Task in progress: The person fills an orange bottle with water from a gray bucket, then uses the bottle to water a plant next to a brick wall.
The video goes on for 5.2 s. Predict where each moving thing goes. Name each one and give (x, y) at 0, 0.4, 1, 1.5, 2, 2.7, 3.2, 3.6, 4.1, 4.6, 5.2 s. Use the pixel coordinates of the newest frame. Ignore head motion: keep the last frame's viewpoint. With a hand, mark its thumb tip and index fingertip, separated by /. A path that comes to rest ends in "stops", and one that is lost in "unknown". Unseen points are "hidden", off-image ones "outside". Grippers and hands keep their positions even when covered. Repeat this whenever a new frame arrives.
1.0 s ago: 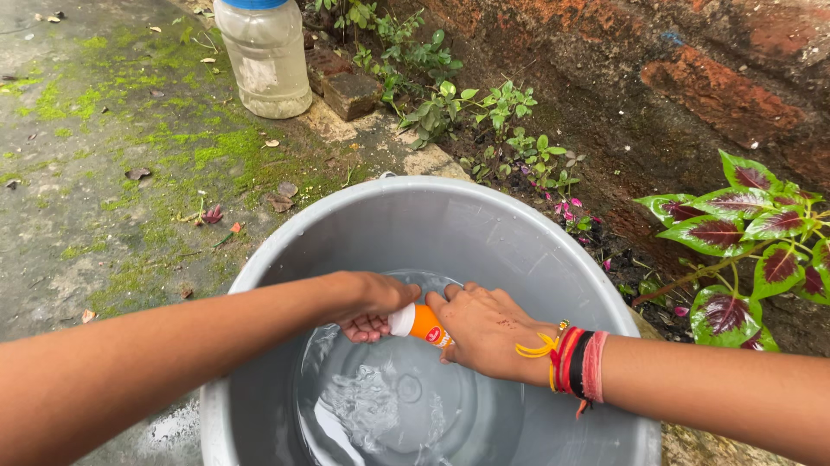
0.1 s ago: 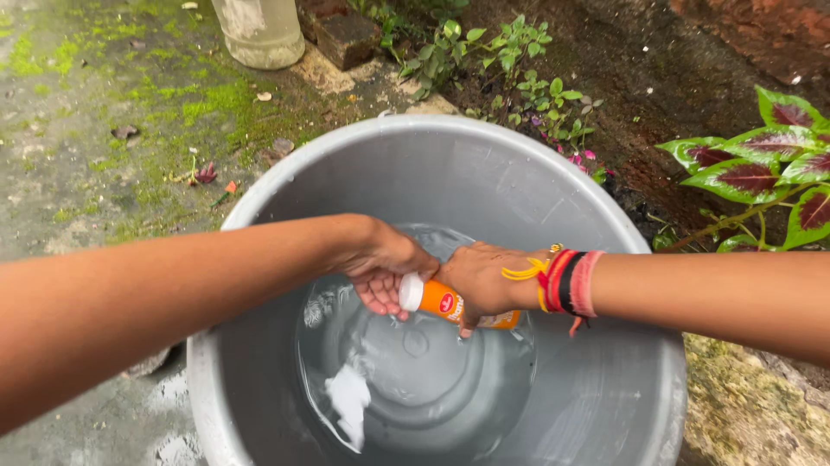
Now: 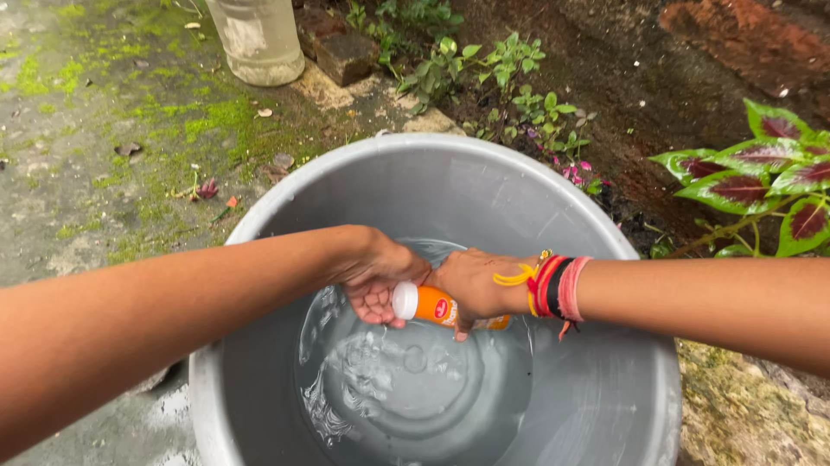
orange plastic bottle: (449, 309) (443, 305) (455, 325) (453, 320) (450, 315) (448, 311) (446, 306) (490, 233) (537, 114) outside hidden
white bottle cap: (405, 300) (411, 294) (359, 313) (384, 314) (390, 314) (391, 315) (437, 242) (493, 122) outside hidden hidden
left hand: (434, 285)/(415, 317) (432, 282)/(405, 309) (375, 322)/(363, 306) (378, 327)/(379, 324) (388, 327)/(387, 320) (394, 324)/(391, 318) (456, 247)/(412, 250) (501, 129)/(492, 120) outside unknown
right hand: (467, 342)/(439, 297) (462, 336)/(432, 284) (467, 356)/(440, 306) (475, 350)/(434, 298) (469, 345)/(451, 302) (461, 338)/(444, 290) (446, 320)/(457, 288) (489, 260)/(471, 204) (501, 117)/(530, 56) outside unknown

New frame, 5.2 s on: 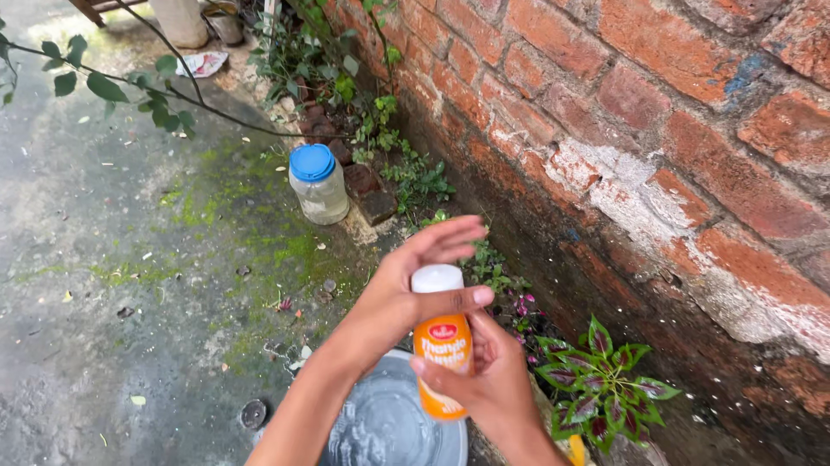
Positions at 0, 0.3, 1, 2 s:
orange plastic bottle: (444, 355) (450, 360) (433, 382) (409, 411)
white bottle cap: (437, 280) (411, 284) (431, 302) (397, 317)
left hand: (480, 295)/(478, 223) (444, 272)/(397, 228) (458, 317)/(503, 259) (421, 331)/(458, 266)
right hand: (418, 367)/(434, 307) (420, 353)/(442, 302) (408, 407)/(421, 339) (386, 439)/(403, 346)

